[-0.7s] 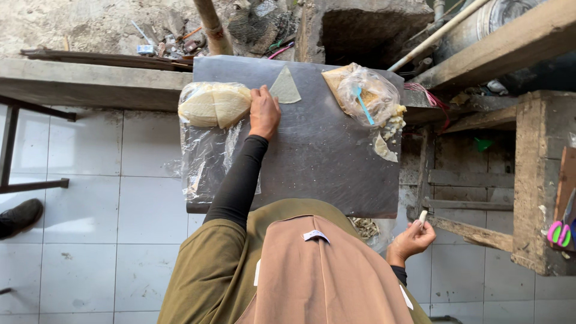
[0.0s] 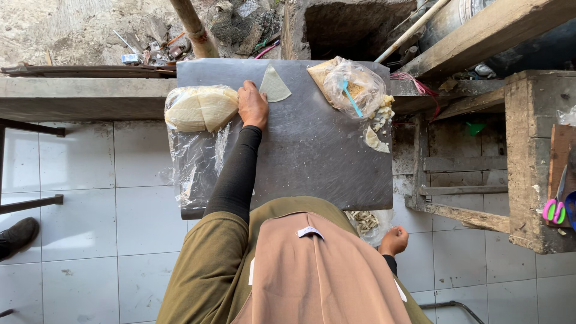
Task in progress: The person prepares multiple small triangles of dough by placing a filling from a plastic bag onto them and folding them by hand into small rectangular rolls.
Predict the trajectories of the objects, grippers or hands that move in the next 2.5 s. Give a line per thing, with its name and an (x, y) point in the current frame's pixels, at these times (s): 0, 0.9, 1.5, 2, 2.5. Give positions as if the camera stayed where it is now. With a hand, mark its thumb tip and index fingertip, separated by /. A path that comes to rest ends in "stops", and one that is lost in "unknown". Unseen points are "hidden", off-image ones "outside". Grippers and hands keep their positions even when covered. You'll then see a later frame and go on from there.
triangular dough wrapper: (275, 86) (319, 123) (298, 144) stops
blue plastic spoon: (351, 98) (353, 96) (352, 104) (365, 101) (350, 127)
left hand: (264, 93)/(253, 86) (306, 118)/(304, 118) (285, 147)/(282, 145) stops
right hand: (398, 224)/(400, 223) (363, 111)/(369, 108) (361, 117)/(362, 112) (375, 118)/(374, 114) (365, 142)/(363, 138)

